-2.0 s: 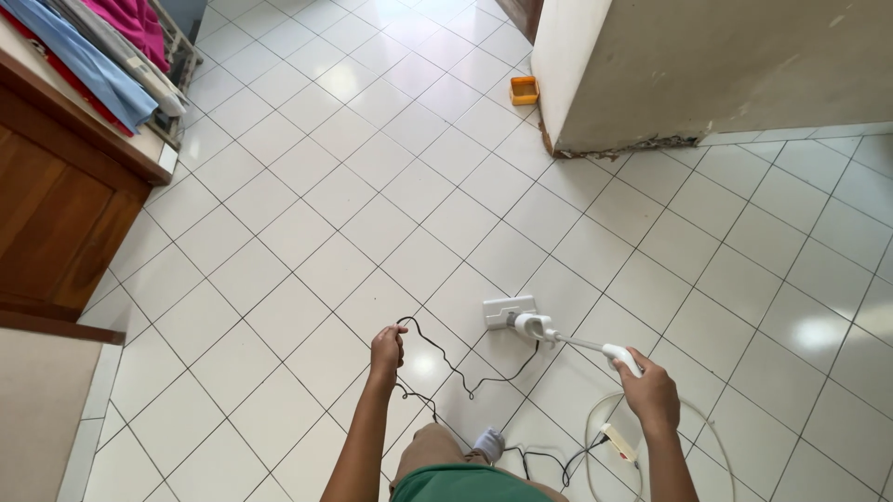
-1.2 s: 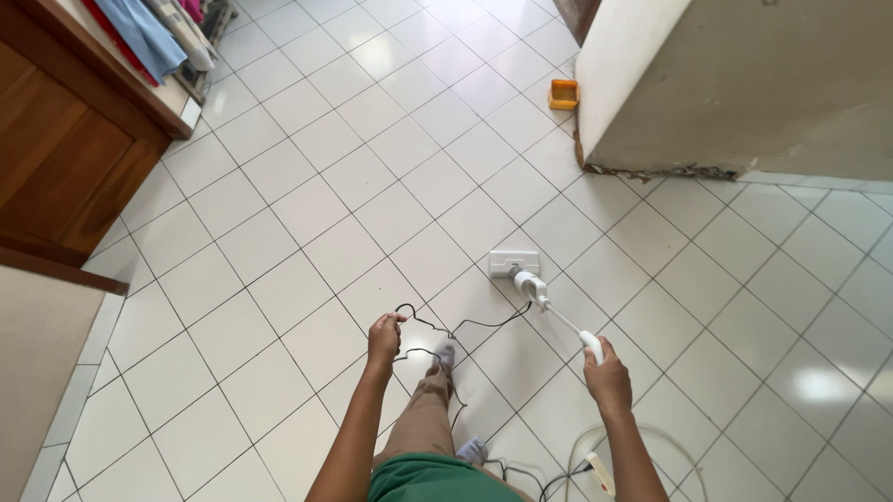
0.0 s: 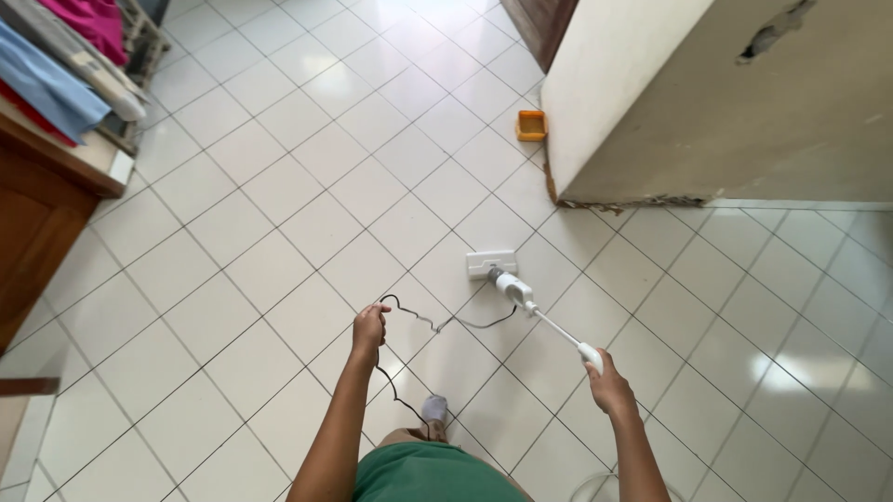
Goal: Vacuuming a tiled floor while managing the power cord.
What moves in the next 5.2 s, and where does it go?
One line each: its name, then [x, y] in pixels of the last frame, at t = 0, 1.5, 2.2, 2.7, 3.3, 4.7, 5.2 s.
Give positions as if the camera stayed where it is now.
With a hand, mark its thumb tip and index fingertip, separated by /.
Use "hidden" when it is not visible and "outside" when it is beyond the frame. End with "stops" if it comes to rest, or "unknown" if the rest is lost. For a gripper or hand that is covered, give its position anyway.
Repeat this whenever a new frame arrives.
white stick vacuum cleaner: [519, 293] [527, 361] outside outside outside outside outside
black power cord: [416, 315] [408, 394] outside outside outside outside [465, 478]
left hand: [377, 305]/[389, 311] [371, 395]/[383, 403] [353, 475]/[360, 487] outside outside outside [441, 443]/[448, 457]
right hand: [587, 364]/[598, 352] [587, 456]/[595, 436] outside outside outside outside outside

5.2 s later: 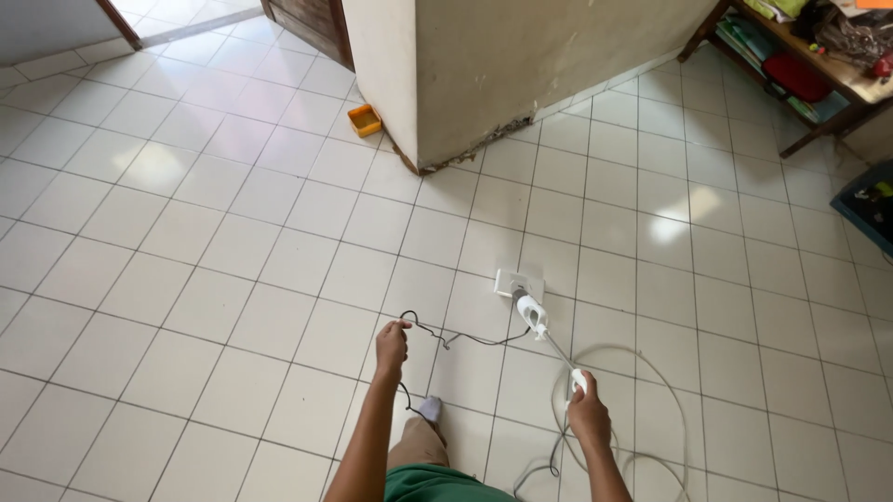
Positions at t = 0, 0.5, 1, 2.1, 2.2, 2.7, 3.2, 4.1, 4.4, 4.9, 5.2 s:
white stick vacuum cleaner: [534, 317] [541, 260] [562, 212] [555, 125] [555, 117] [536, 84] [541, 82] [543, 126] [523, 122] [498, 120] [513, 125]
black power cord: [431, 332] [441, 270] [459, 227] [482, 154] [484, 145] [484, 145] [508, 163] [550, 183] [549, 170] stops
left hand: [399, 321]/[410, 327] [410, 255]/[421, 262] [418, 210]/[428, 214] [442, 141]/[452, 145] [444, 138]/[454, 142] [448, 154]/[457, 155] [489, 197]/[496, 195] [531, 205]/[535, 200] [537, 196]/[541, 190] [538, 203]/[541, 197] [537, 212]/[539, 205]
right hand: [578, 387]/[584, 371] [580, 320]/[588, 308] [603, 267]/[608, 254] [608, 159]/[611, 153] [611, 150]/[615, 147] [595, 100]/[596, 97] [597, 87]/[583, 79] [592, 77]/[570, 81] [577, 77]/[552, 81] [559, 89]/[536, 87] [571, 79]/[548, 80]

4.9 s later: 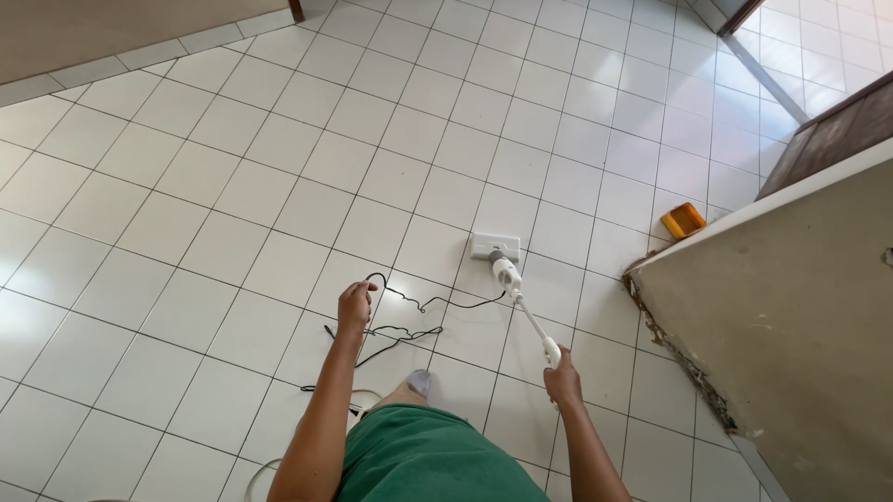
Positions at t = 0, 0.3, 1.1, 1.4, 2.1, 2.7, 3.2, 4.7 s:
white stick vacuum cleaner: [511, 282] [500, 297] [499, 283] [492, 251] [486, 153] [491, 89] [518, 114] [525, 107]
black power cord: [416, 304] [408, 307] [407, 291] [407, 257] [388, 177] [391, 120] [403, 126] [407, 123]
left hand: [364, 282]/[376, 291] [353, 278]/[366, 286] [371, 261]/[381, 269] [364, 232]/[375, 241] [342, 158]/[353, 166] [349, 123]/[362, 129] [357, 114]/[368, 122] [366, 112]/[377, 120]
right hand: [551, 371]/[559, 342] [560, 387]/[565, 357] [554, 335]/[559, 320] [537, 297]/[542, 290] [520, 194]/[526, 188] [532, 128]/[537, 121] [574, 137]/[585, 134] [563, 136]/[571, 133]

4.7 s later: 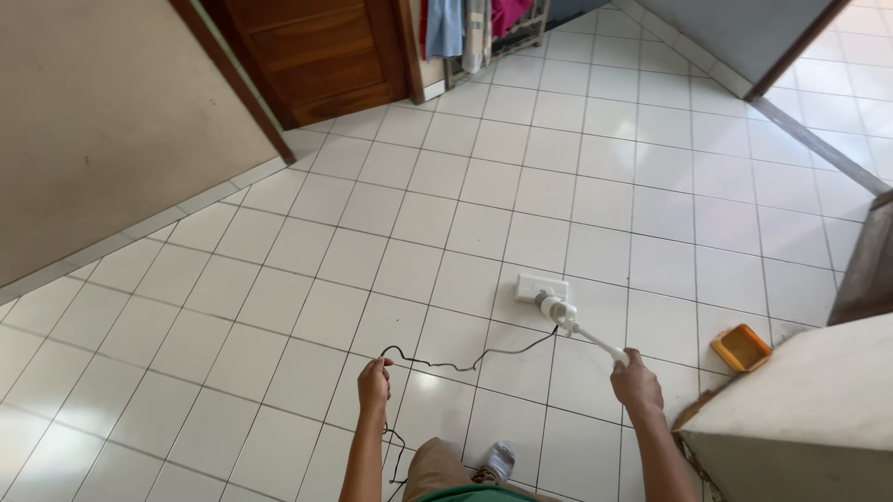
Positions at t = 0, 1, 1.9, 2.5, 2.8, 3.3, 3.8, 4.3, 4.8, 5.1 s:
white stick vacuum cleaner: [564, 317] [545, 307] [504, 317] [500, 281] [486, 268] [481, 244] [466, 195] [499, 214] [533, 229] [546, 218]
black power cord: [427, 363] [412, 368] [379, 364] [403, 334] [411, 327] [413, 314] [415, 323] [424, 323] [443, 333] [450, 331]
left hand: [379, 359]/[392, 365] [355, 377]/[370, 380] [318, 350]/[332, 353] [352, 331]/[365, 333] [358, 323]/[371, 324] [367, 330]/[380, 329] [387, 356]/[400, 352] [385, 355]/[397, 351] [402, 358]/[416, 353] [424, 362]/[435, 355]
right hand: [619, 362]/[627, 350] [593, 387]/[603, 376] [580, 336]/[585, 318] [572, 289]/[577, 274] [557, 273]/[559, 258] [551, 252]/[552, 239] [526, 221]/[522, 202] [572, 216]/[563, 202] [598, 191]/[597, 184] [601, 170]/[606, 172]

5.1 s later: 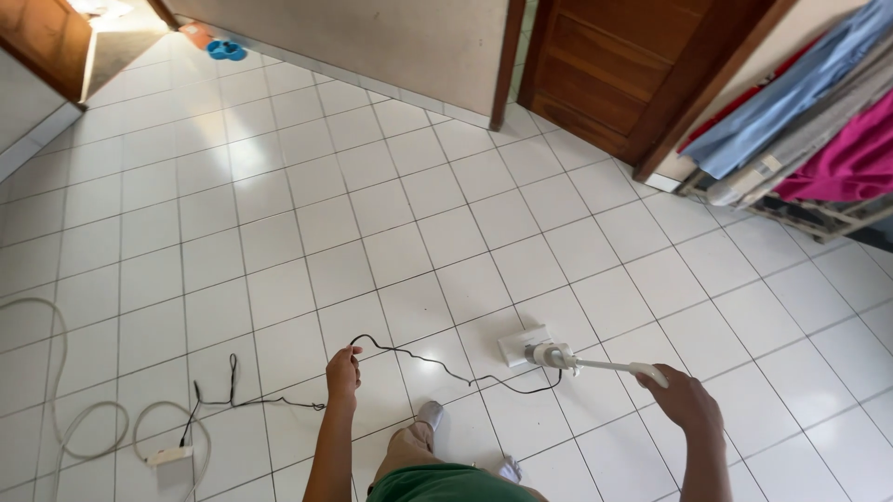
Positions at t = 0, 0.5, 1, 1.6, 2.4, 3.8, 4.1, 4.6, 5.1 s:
white stick vacuum cleaner: [554, 357] [573, 318] [537, 270] [500, 334] [434, 270] [440, 258] [421, 231] [425, 265] [422, 293]
black power cord: [391, 349] [424, 385] [408, 392] [367, 375] [345, 349] [338, 338] [331, 340] [324, 360] [322, 354]
left hand: [349, 347]/[361, 352] [394, 390]/[408, 394] [387, 410]/[401, 412] [336, 377]/[352, 379] [323, 361]/[340, 361] [309, 343]/[327, 342] [313, 356]/[330, 355] [301, 371]/[319, 368] [299, 365]/[317, 361]
right hand: [638, 374]/[645, 381] [657, 352]/[659, 349] [589, 326]/[594, 316] [574, 355]/[577, 350] [496, 278]/[507, 276] [508, 251]/[520, 257] [486, 257]/[501, 261] [491, 284]/[503, 283] [498, 294]/[507, 287]

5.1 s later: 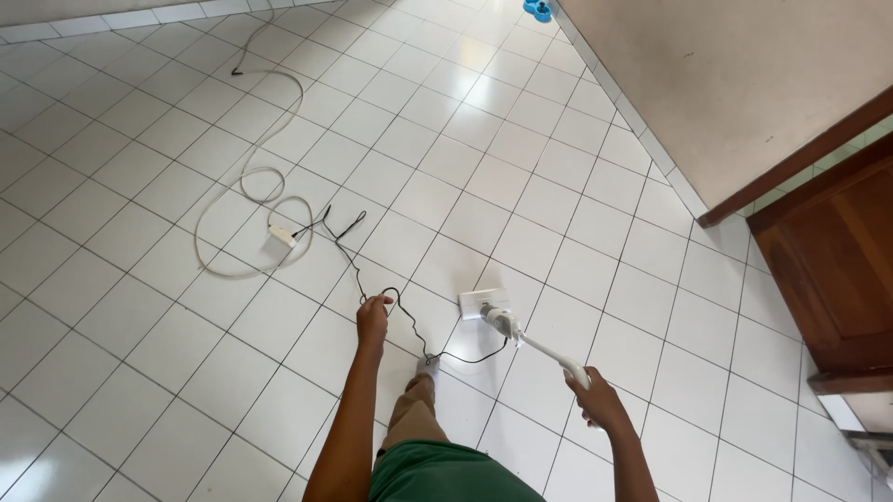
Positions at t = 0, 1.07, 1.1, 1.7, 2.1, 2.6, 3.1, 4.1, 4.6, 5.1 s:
white stick vacuum cleaner: [505, 323] [514, 317] [512, 312] [500, 258] [505, 224] [512, 192] [485, 220] [529, 271] [551, 262] [581, 219]
black power cord: [399, 303] [399, 305] [398, 300] [384, 276] [373, 268] [374, 247] [373, 209] [439, 214] [448, 221] [475, 202]
left hand: [379, 296]/[392, 304] [378, 297]/[390, 306] [377, 294]/[388, 303] [364, 273]/[376, 284] [352, 266]/[364, 276] [354, 251]/[364, 262] [350, 202]/[359, 213] [417, 189]/[421, 202] [426, 192]/[429, 204] [436, 183]/[441, 195]
right hand: [567, 377]/[576, 379] [586, 341]/[592, 332] [585, 339]/[591, 330] [545, 303]/[554, 293] [534, 280]/[547, 271] [523, 250]/[539, 240] [518, 271]/[537, 264] [538, 334]/[541, 339] [559, 330]/[561, 338] [589, 271]/[591, 283]

